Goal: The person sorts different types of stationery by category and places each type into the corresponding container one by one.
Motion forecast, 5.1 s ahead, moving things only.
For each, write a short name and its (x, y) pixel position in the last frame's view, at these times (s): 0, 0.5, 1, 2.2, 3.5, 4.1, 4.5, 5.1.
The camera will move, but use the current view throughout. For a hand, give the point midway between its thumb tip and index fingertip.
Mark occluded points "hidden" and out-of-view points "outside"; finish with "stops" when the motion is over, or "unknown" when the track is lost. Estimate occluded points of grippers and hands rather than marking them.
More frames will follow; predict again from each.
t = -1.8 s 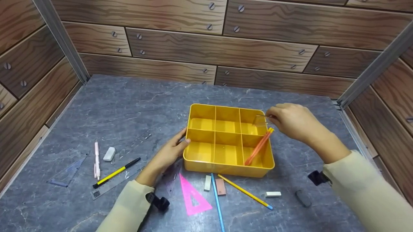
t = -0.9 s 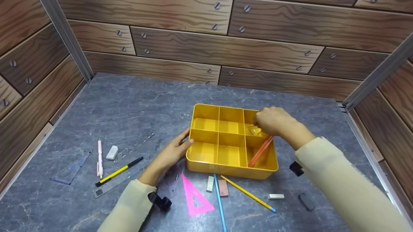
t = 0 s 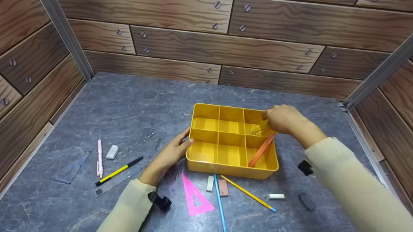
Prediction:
right hand: (271, 124) (277, 123) (280, 133) (283, 176) (278, 199) (277, 201) (275, 199) (275, 196)

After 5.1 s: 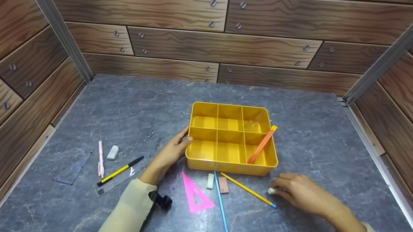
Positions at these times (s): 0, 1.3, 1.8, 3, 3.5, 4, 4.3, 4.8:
small white rectangular eraser: (273, 191) (254, 165) (238, 153) (226, 149) stops
right hand: (275, 192) (259, 168) (245, 155) (231, 150) (235, 146) (243, 147) (250, 153) (259, 159)

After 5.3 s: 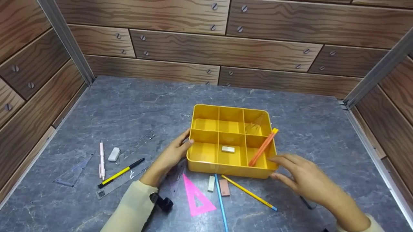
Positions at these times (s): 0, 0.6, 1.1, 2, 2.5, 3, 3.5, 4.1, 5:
dark grey oval eraser: (308, 202) (308, 202) (308, 202) (308, 202) (307, 198) (306, 196) (301, 187) (294, 178) (277, 160)
right hand: (273, 170) (285, 177) (294, 188) (304, 199) (306, 199) (306, 197) (300, 188) (293, 180) (277, 163)

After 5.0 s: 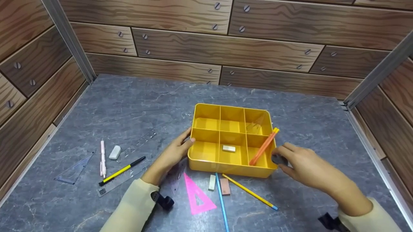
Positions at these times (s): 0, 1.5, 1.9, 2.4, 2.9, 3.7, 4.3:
dark grey oval eraser: (279, 159) (250, 146) (241, 141) (230, 143) (228, 159) stops
right hand: (278, 163) (252, 149) (245, 145) (235, 146) (235, 142) (249, 143) (266, 142)

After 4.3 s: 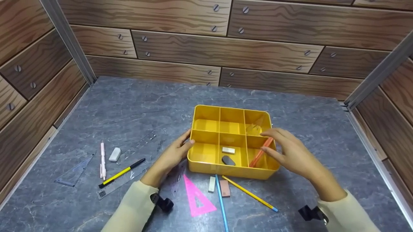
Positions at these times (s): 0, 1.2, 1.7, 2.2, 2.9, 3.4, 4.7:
chunky grey-white eraser: (115, 155) (115, 155) (115, 155) (115, 155) (115, 155) hidden (127, 144)
left hand: (200, 137) (200, 138) (199, 137) (196, 136) (168, 133) (137, 140) (136, 146)
right hand: (266, 144) (280, 147) (277, 149) (276, 152) stops

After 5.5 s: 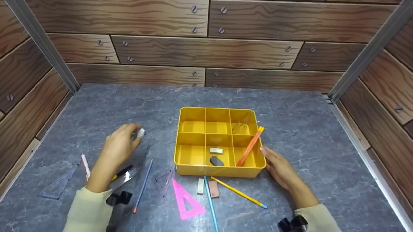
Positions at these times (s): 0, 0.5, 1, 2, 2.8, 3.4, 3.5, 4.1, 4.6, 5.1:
chunky grey-white eraser: (141, 133) (166, 126) (194, 127) (220, 149) (224, 155) (221, 156) stops
left hand: (149, 136) (175, 130) (202, 130) (226, 150) (230, 157) (224, 151) (220, 150) (191, 143) (170, 141) (152, 142)

